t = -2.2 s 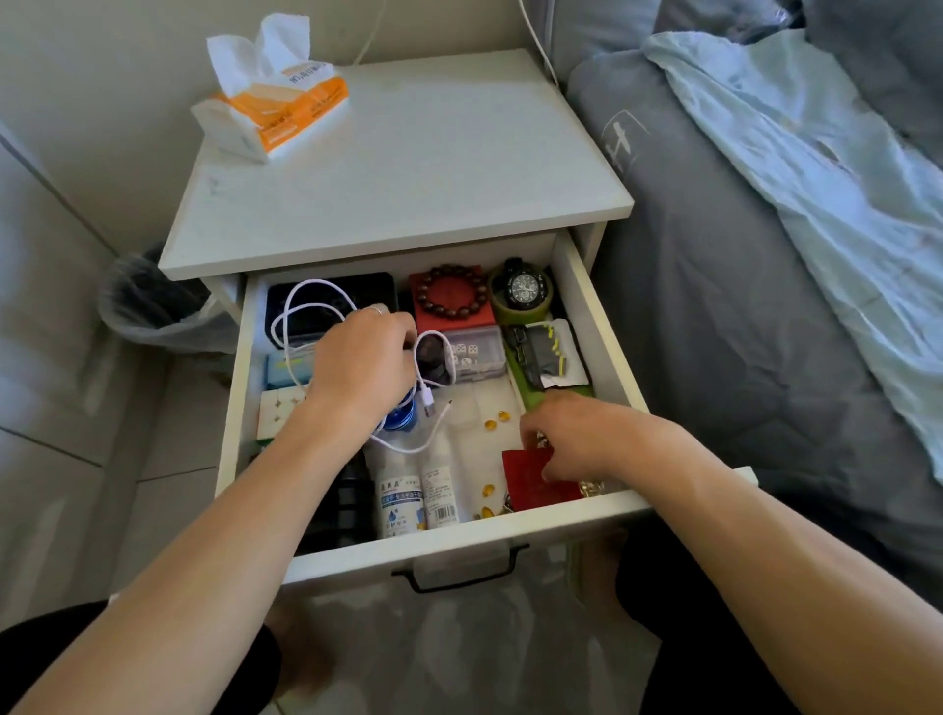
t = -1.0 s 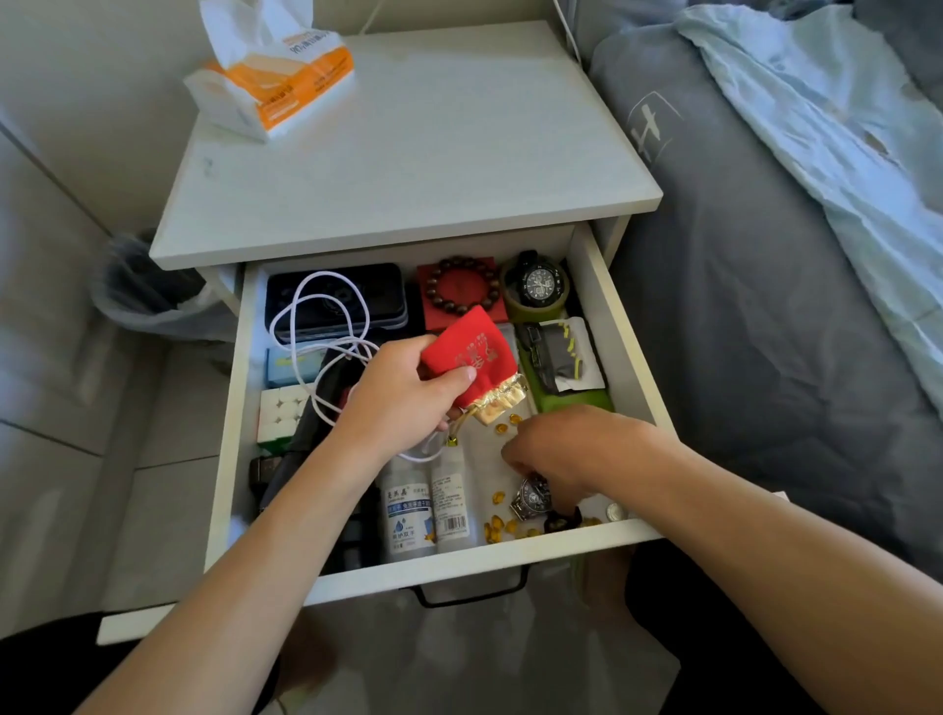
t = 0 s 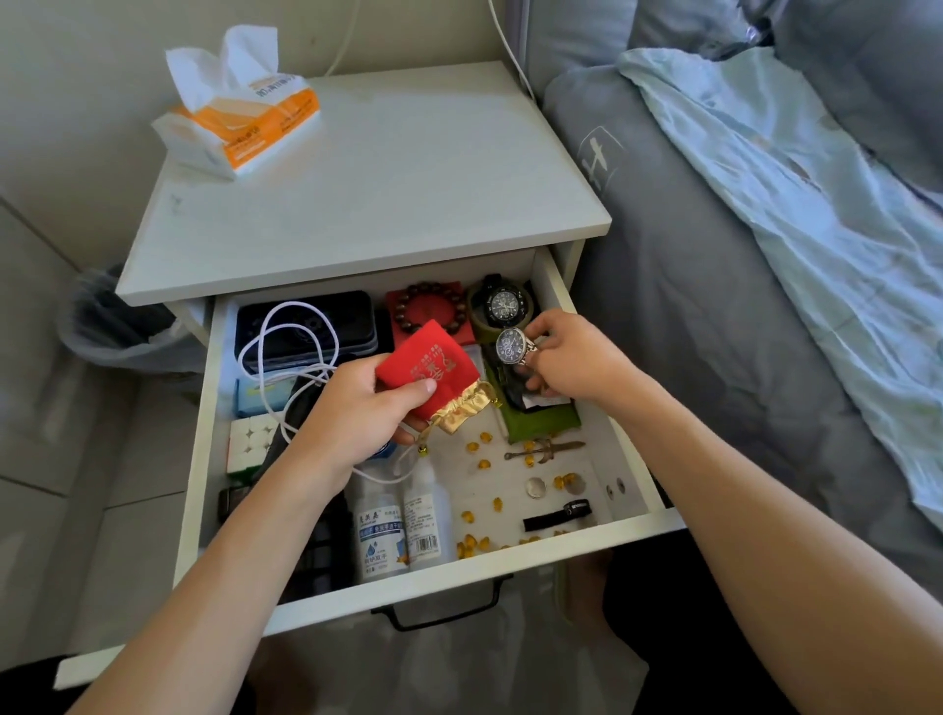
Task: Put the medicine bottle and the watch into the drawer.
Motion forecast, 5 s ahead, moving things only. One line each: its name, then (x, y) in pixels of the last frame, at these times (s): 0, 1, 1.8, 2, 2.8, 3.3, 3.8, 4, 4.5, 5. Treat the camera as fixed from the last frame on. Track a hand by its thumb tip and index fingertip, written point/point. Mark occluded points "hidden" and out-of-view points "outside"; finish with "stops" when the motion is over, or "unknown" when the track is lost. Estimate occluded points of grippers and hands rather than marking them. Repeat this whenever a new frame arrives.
red pouch with gold trim: (436, 376) (468, 394) (474, 378) (478, 403) (480, 429) (479, 419) (465, 405) (465, 406) (467, 408) (475, 430)
short black strap: (557, 515) (557, 515) (557, 515) (557, 515) (557, 515) (507, 514) (536, 342) (533, 322) (513, 410) (513, 410)
left hand: (433, 380)/(434, 373) (466, 391)/(463, 386) (474, 415)/(458, 397) (455, 405)/(455, 398) (459, 422)/(450, 429) (462, 411)/(450, 423) (453, 396)/(438, 409) (453, 398)/(439, 411) (452, 399)/(440, 413) (463, 426)/(449, 434)
right hand: (533, 355)/(523, 336) (491, 419)/(487, 405) (465, 392)/(475, 409) (477, 388)/(495, 403) (541, 485)/(527, 474) (536, 491)/(542, 481) (540, 346)/(547, 335) (541, 331)/(545, 317) (551, 427)/(540, 423) (541, 426)/(532, 426)

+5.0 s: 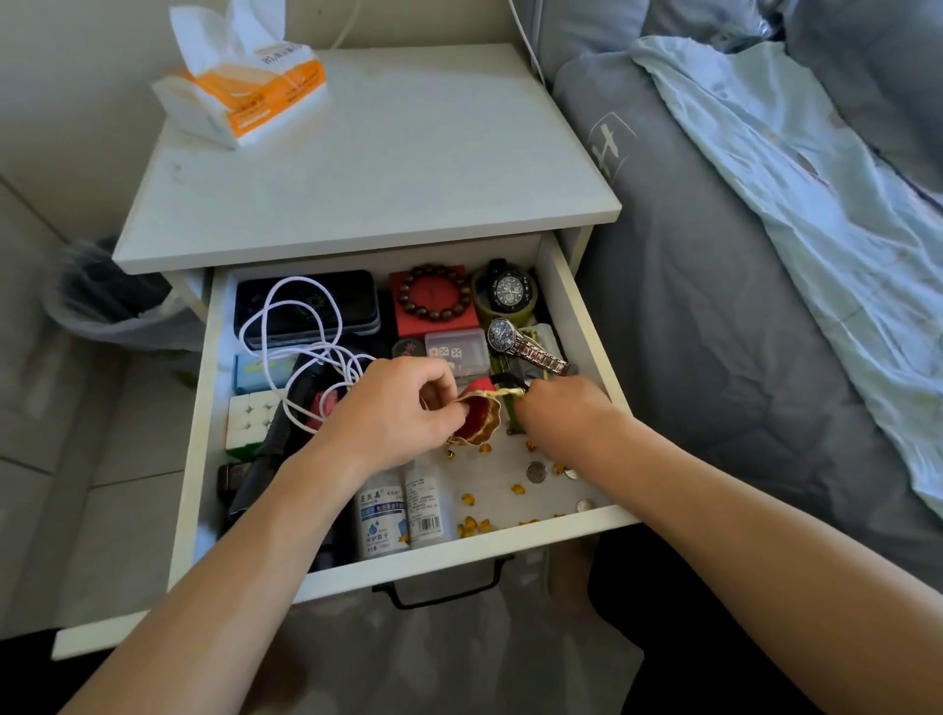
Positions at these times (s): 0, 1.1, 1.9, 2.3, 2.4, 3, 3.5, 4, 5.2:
red pouch with gold trim: (476, 413) (491, 460) (509, 464) (509, 464) (509, 464) (509, 464) (531, 462) (459, 368) (451, 379)
silver metal-band wristwatch: (519, 343) (519, 343) (509, 342) (502, 332) (510, 326) (518, 342) stops
thin metal pick: hidden (541, 418) (420, 292) hidden hidden hidden hidden hidden hidden
left hand: (466, 406)/(452, 414) (520, 458)/(488, 431) (388, 319)/(397, 330) (371, 309)/(363, 330) (382, 300)/(370, 326) (475, 369)/(479, 377) (524, 466)/(505, 457) (444, 359)/(428, 384) (435, 374)/(421, 400)
right hand: (542, 411)/(532, 411) (548, 403)/(526, 398) (482, 350)/(486, 309) (482, 380)/(485, 336) (488, 376)/(491, 332) (542, 391)/(519, 380) (594, 426)/(567, 420) (553, 446)/(552, 438) (518, 442)/(515, 422)

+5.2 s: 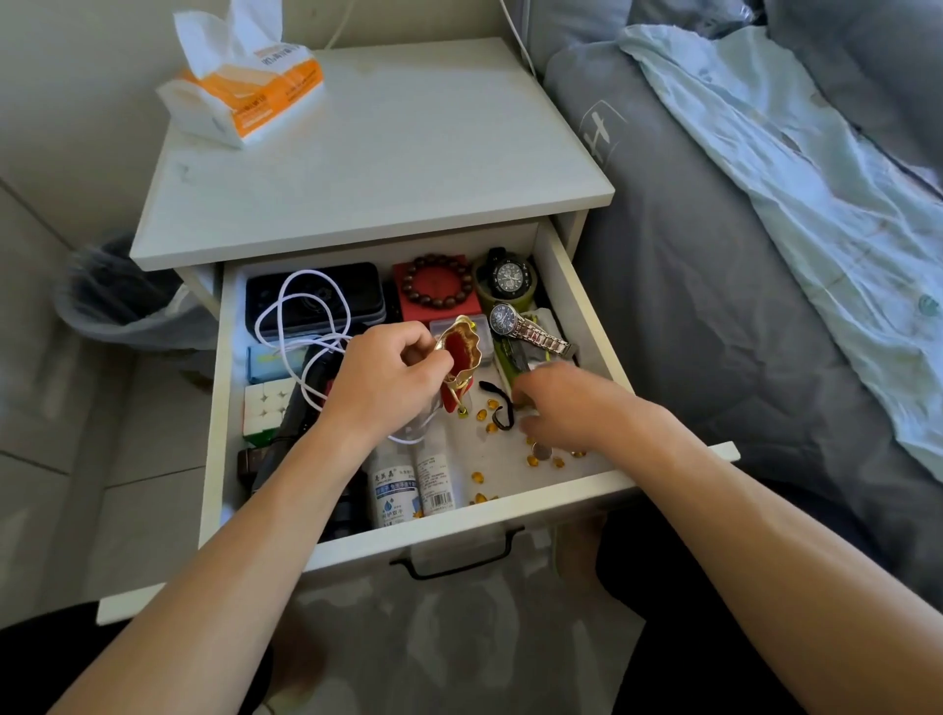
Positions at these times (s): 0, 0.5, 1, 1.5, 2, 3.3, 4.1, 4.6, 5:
red pouch with gold trim: (458, 360) (451, 353) (445, 347) (441, 345) (444, 349) (454, 350) (466, 360) stops
short black strap: (501, 404) (490, 396) (523, 358) (517, 350) stops
bunch of yellow capsules: (505, 458) (505, 458) (505, 458) (493, 453) (487, 484) (490, 486) (504, 488) (529, 481) (535, 480)
left hand: (443, 356)/(431, 381) (436, 349)/(425, 373) (431, 341)/(421, 369) (427, 341)/(415, 366) (429, 343)/(419, 367) (440, 350)/(435, 371) (451, 361)/(448, 378) stops
right hand: (524, 419)/(520, 402) (504, 396)/(506, 394) (544, 356)/(530, 333) (495, 419)/(474, 403) (503, 451)/(472, 429) (506, 496)/(456, 495) (514, 496)/(463, 514) (492, 470)/(462, 488) (518, 473)/(500, 511)

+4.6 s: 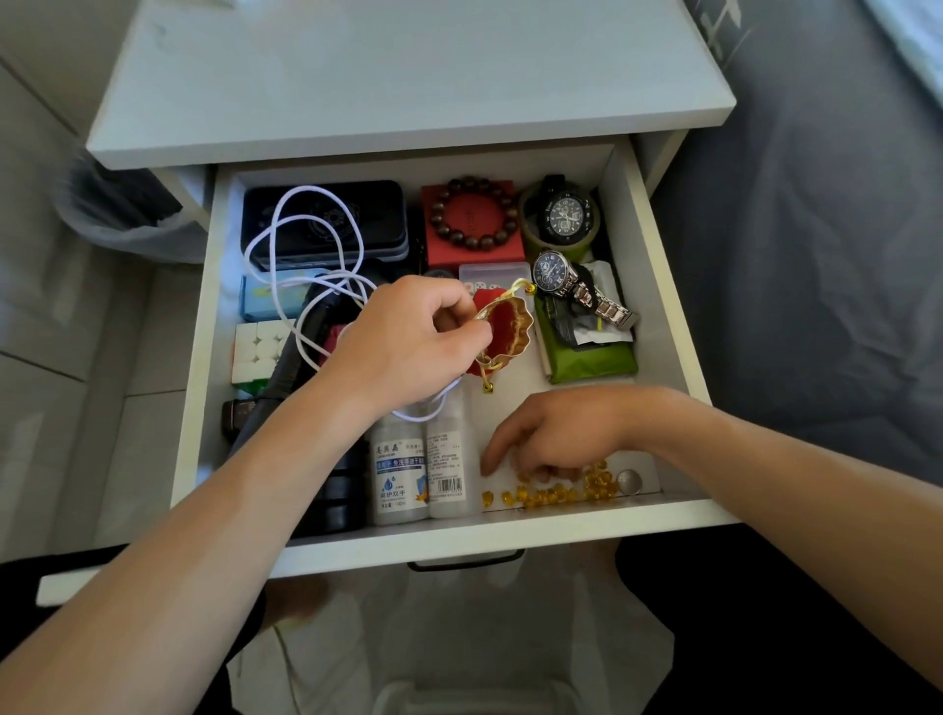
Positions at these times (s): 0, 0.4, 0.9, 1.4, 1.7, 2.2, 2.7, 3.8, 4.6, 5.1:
red pouch with gold trim: (501, 327) (501, 331) (504, 336) (510, 343) (512, 345) (514, 346) (516, 349) (517, 356) (519, 355) (516, 389)
bunch of yellow capsules: (560, 491) (567, 489) (579, 495) (619, 485) (619, 485) (619, 485) (600, 483) hidden hidden (619, 371)
left hand: (482, 324)/(475, 347) (484, 328)/(476, 350) (487, 336)/(478, 357) (496, 340)/(486, 361) (496, 341)/(486, 361) (499, 340)/(490, 363) (501, 344)/(491, 365) (501, 347)/(490, 370) (503, 347)/(485, 369) (507, 346)/(508, 381)
right hand: (515, 456)/(477, 470) (545, 463)/(519, 504) (518, 480)/(507, 481) (565, 434)/(555, 432) (579, 438)/(561, 417) (574, 410)/(557, 392) (589, 449)/(590, 444) (611, 469)/(628, 479) (534, 437)/(578, 461) (578, 309)/(532, 328)

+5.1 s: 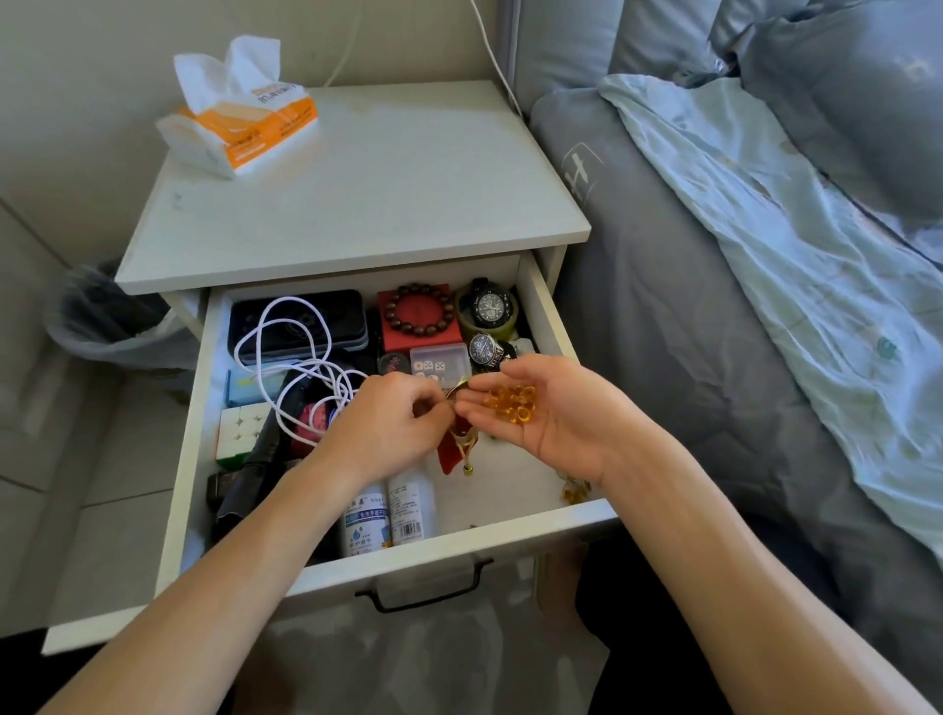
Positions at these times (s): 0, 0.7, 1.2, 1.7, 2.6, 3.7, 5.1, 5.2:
red pouch with gold trim: (457, 436) (449, 443) (449, 445) (472, 429) (482, 439) (478, 446) (473, 457) (475, 450)
bunch of yellow capsules: (513, 402) (494, 415) hidden hidden hidden hidden hidden hidden
left hand: (447, 404)/(450, 430) (454, 405)/(456, 434) (454, 410)/(456, 438) (457, 403)/(458, 431) (470, 416)/(462, 446) (470, 424)/(459, 452) (467, 429)/(469, 454) (466, 427)/(468, 451)
right hand: (494, 370)/(464, 387) (482, 389)/(464, 392) (479, 401)/(460, 410) (509, 390)/(498, 398) (560, 486)/(552, 475) (540, 495)/(543, 495) (503, 423)/(484, 415) (505, 415)/(483, 408)

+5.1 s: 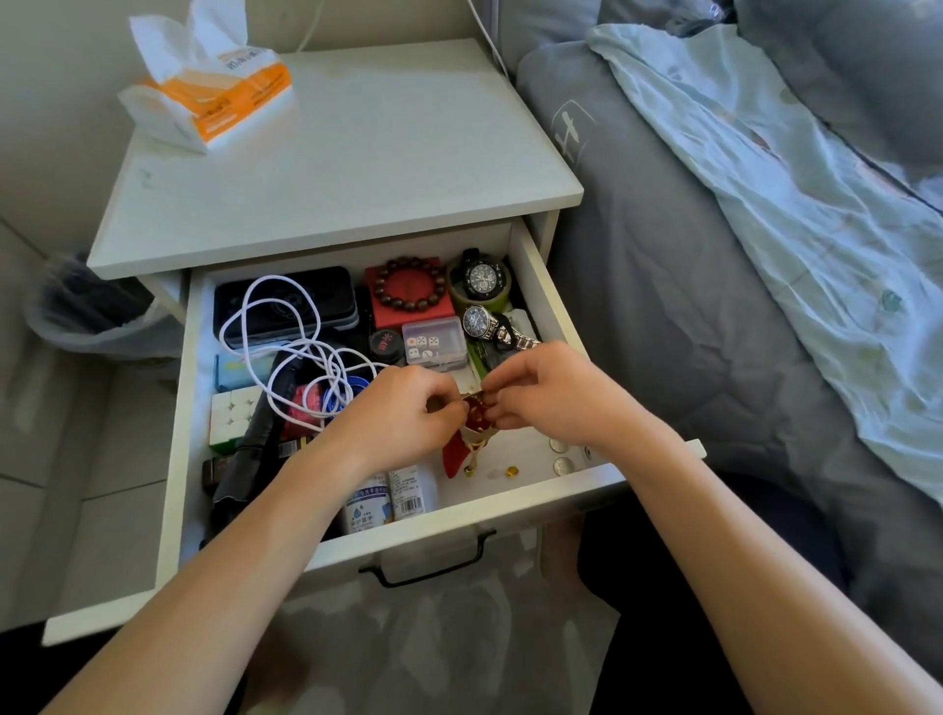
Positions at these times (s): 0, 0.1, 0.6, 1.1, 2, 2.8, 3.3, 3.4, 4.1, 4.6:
red pouch with gold trim: (469, 431) (471, 423) (468, 390) (462, 395) (452, 408) (460, 382) (456, 381) (454, 387) (469, 409) (472, 420)
left hand: (461, 403)/(464, 428) (461, 400)/(463, 424) (451, 373)/(449, 404) (446, 380)/(441, 410) (448, 385)/(442, 411) (442, 366)/(439, 395) (439, 371)/(434, 399) (439, 372)/(434, 399) (457, 388)/(446, 416) (461, 401)/(454, 424)
right hand: (498, 395)/(478, 388) (499, 386)/(477, 380) (507, 489)/(491, 456) (500, 449)/(499, 441) (475, 495)/(471, 459) (485, 501)/(475, 484) (488, 453)/(487, 453) (484, 436)/(483, 435) (506, 504)/(532, 482) (471, 408)/(481, 411)

